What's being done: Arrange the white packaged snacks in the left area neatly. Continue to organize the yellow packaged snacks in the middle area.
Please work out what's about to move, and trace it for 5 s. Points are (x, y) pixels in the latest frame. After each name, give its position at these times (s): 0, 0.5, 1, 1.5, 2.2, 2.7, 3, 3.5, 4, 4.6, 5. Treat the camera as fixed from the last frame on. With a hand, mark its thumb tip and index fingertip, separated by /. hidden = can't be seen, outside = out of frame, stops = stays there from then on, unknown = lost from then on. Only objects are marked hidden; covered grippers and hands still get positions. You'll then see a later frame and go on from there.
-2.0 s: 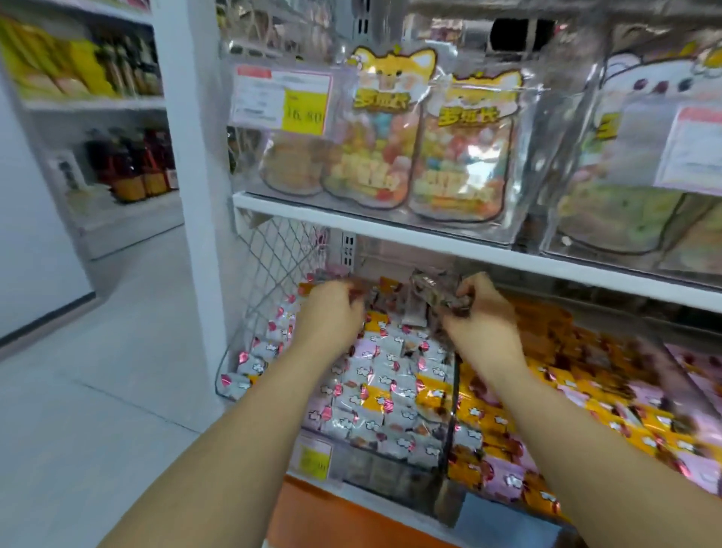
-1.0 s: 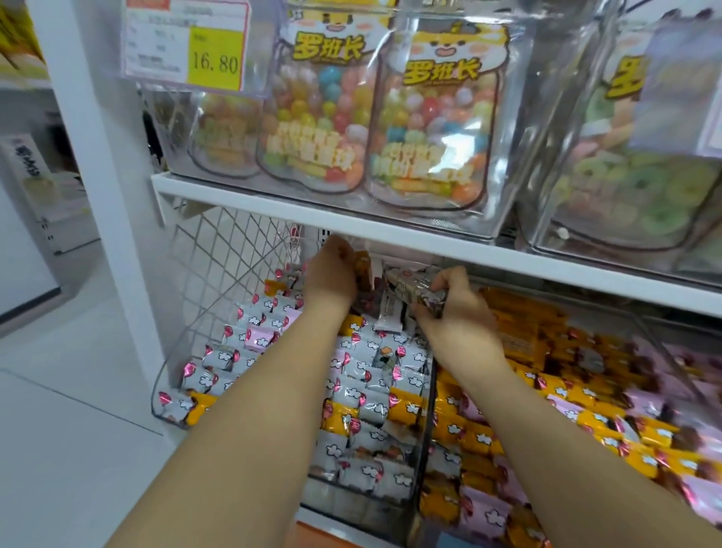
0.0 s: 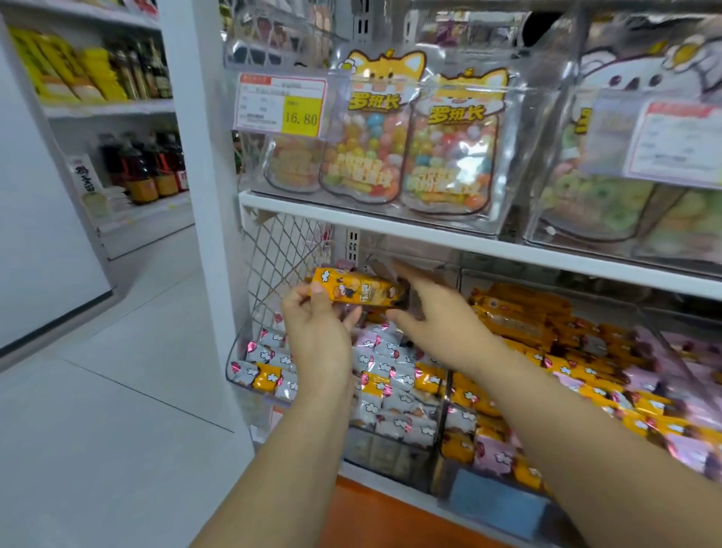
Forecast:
yellow snack packet: (359, 288) (530, 318) (514, 298) (535, 299) stops
white snack packet: hidden hidden hidden hidden hidden (601, 333) (601, 349) (470, 325) (427, 279) (441, 288) (441, 288)
yellow snack packet: (378, 313) (378, 313) (378, 313) (378, 313) (378, 313) (378, 313) (378, 313) (378, 313) (378, 313) (378, 313) (370, 284)
white snack packet: hidden hidden hidden hidden hidden hidden hidden hidden (381, 278) (397, 284) (400, 292)
left hand: (311, 281)/(321, 282) (485, 318)/(480, 292) (496, 350)/(504, 332) (594, 353)/(606, 339) (593, 329)/(591, 336) (621, 311)/(609, 307) (596, 313)/(594, 321) (415, 292)/(427, 289) (362, 302)/(372, 290) (366, 302)/(373, 303) (358, 250)/(360, 249)
right hand: (383, 308)/(381, 256) (554, 340)/(568, 307) (558, 326)/(555, 294) (701, 397)/(681, 374) (713, 401)/(687, 378) (717, 403)/(688, 378) (687, 392)/(678, 342) (498, 354)/(509, 334) (430, 292)/(445, 290) (421, 313)/(393, 293) (426, 313)/(396, 299)

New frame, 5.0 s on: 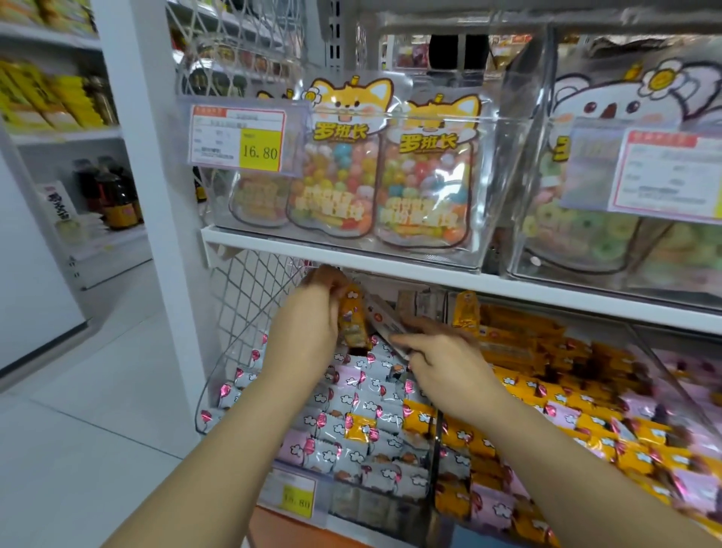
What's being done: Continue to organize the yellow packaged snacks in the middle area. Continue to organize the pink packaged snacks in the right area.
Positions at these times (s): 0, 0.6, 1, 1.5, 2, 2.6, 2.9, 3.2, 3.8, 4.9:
yellow snack packet: (352, 316) (395, 347) (572, 387) (589, 358) (577, 360) stops
white snack packet: (385, 322) (385, 342) (385, 355) stops
pink snack packet: (640, 405) (640, 405) (640, 405) (640, 405) (640, 405) (640, 405) (648, 393) outside outside outside
left hand: (337, 281)/(341, 279) (352, 295)/(360, 296) (523, 354)/(508, 319) (549, 412)/(531, 374) (564, 405)/(558, 379) (644, 397)/(631, 378) (646, 381)/(631, 378) (719, 362)/(692, 356) outside (721, 380)/(717, 390)
right hand: (412, 345)/(381, 330) (429, 372)/(415, 323) (573, 417)/(590, 381) (605, 368)/(605, 340) (685, 393)/(653, 356) outside/(701, 404) outside/(698, 400) outside/(710, 391) outside outside

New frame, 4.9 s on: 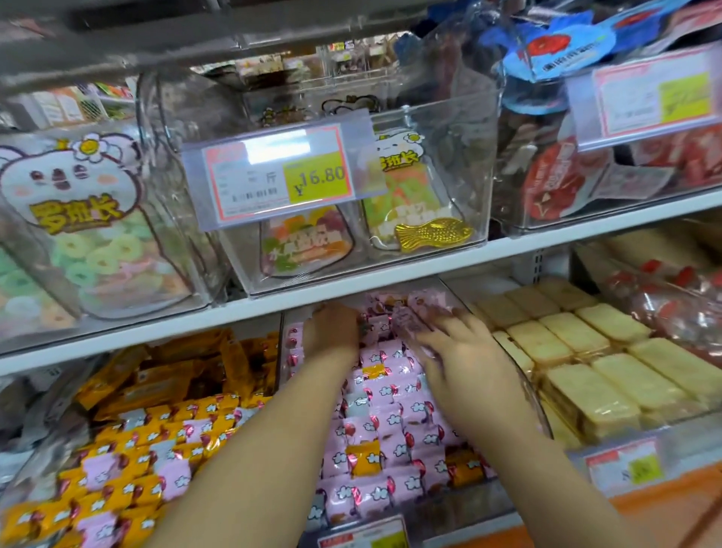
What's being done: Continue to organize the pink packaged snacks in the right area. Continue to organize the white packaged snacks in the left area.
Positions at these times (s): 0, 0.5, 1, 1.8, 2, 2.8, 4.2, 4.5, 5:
white snack packet: hidden hidden (306, 364) (0, 425) (8, 398) outside outside stops
pink snack packet: hidden hidden hidden hidden hidden outside outside outside (264, 386)
left hand: (352, 324)/(356, 332) (327, 312)/(335, 306) (241, 361)/(252, 367) outside outside outside outside outside (155, 439)/(164, 416)
right hand: (426, 356)/(415, 343) (427, 365)/(412, 348) (322, 391)/(319, 339) outside/(4, 433) outside/(13, 409) outside outside outside (264, 435)/(269, 387)

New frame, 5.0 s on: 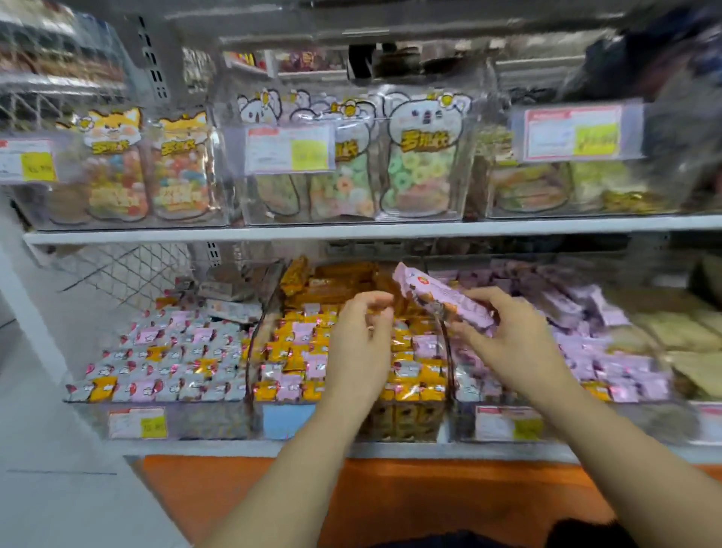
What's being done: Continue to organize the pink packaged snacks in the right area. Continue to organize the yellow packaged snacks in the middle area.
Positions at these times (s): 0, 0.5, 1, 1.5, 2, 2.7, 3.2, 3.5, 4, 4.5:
pink snack packet: (443, 297) (519, 275) (505, 280) (512, 279) hidden hidden hidden hidden hidden hidden
yellow snack packet: hidden (477, 293) (477, 293) (478, 281) (461, 284) (405, 267) (412, 280) stops
left hand: (388, 305)/(394, 293) (463, 304)/(468, 296) (457, 289)/(464, 284) (466, 260)/(464, 276) (429, 268)/(436, 272) (349, 316)/(353, 300) (376, 315)/(380, 298) (416, 311)/(420, 294) (437, 295)/(439, 286) (436, 294)/(440, 285)
right hand: (452, 325)/(457, 295) (527, 283)/(548, 269) (530, 299)/(515, 277) (533, 327)/(518, 301) (470, 296)/(468, 272) (396, 265)/(415, 268) (417, 303)/(401, 288) (475, 293)/(458, 282) (466, 272)/(469, 267) (471, 254)/(465, 260)

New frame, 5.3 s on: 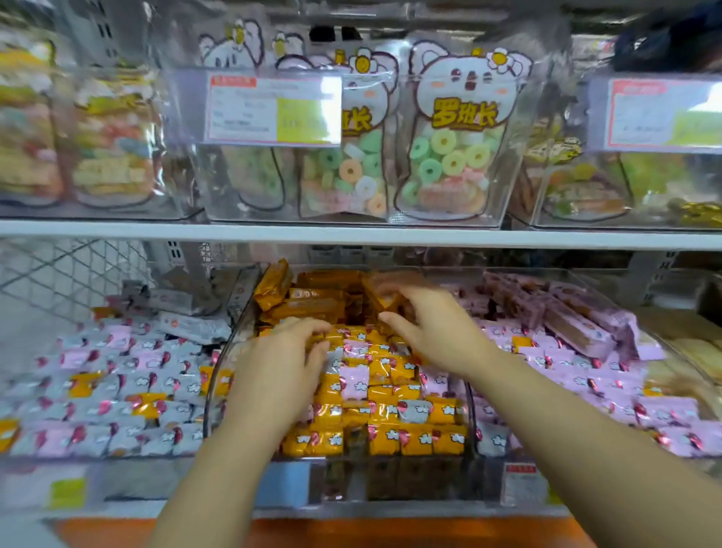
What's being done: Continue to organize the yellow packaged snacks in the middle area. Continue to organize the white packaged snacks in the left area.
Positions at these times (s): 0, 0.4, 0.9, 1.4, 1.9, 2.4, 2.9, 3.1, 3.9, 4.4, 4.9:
yellow snack packet: (387, 289) (357, 292) hidden hidden hidden hidden hidden hidden hidden hidden hidden
white snack packet: (291, 326) (291, 326) (291, 326) (290, 321) (289, 315) (297, 299) (317, 285) (314, 285) (214, 281) stops
yellow snack packet: hidden hidden hidden hidden hidden hidden hidden hidden (219, 381) (216, 387) (170, 322)
left hand: (327, 338)/(335, 320) (289, 352)/(308, 329) (240, 343)/(254, 325) (239, 340)/(251, 320) (246, 339)/(257, 319) (255, 338)/(260, 308) (264, 342)/(268, 330) (265, 332)/(269, 325) (158, 347)/(188, 331) (214, 364)/(205, 364) (141, 291)/(153, 285)
right hand: (378, 311)/(371, 285) (365, 323)/(333, 294) (291, 317)/(292, 313) (289, 318)/(295, 320) (286, 292)/(287, 296) (309, 274)/(291, 261) (323, 282)/(323, 268) (320, 287)/(321, 276) (212, 288)/(206, 270) (205, 348)/(208, 336) (196, 356)/(192, 309)

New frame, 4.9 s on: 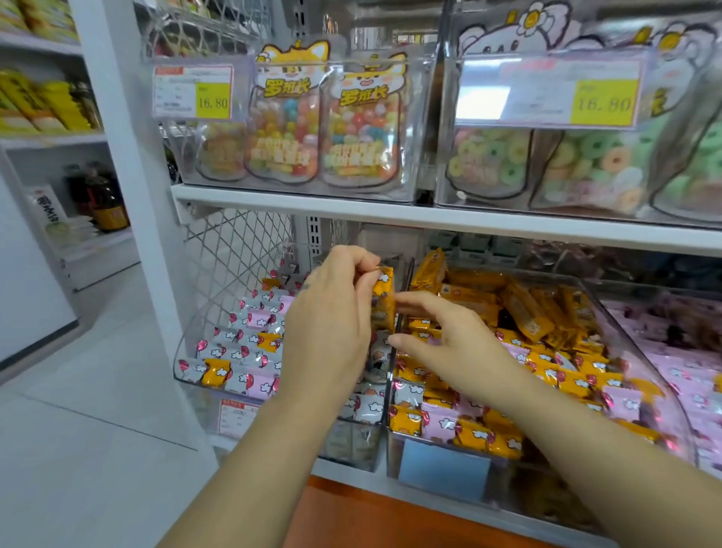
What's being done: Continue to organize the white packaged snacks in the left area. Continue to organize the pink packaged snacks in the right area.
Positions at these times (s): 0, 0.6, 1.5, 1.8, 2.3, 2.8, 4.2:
yellow snack packet: (384, 297) (507, 274) (542, 308) (542, 308) (542, 308) (542, 308) hidden
white snack packet: hidden hidden hidden hidden hidden (711, 310) (281, 284)
left hand: (374, 265)/(378, 261) (433, 314)/(435, 288) (619, 360)/(623, 339) (673, 366)/(653, 346) (682, 374)/(661, 346) (686, 369)/(664, 329) (236, 328)/(255, 311)
right hand: (385, 333)/(379, 289) (502, 302)/(525, 284) outside/(696, 347) outside/(692, 348) (635, 335)/(621, 338) outside (303, 274)/(300, 277)

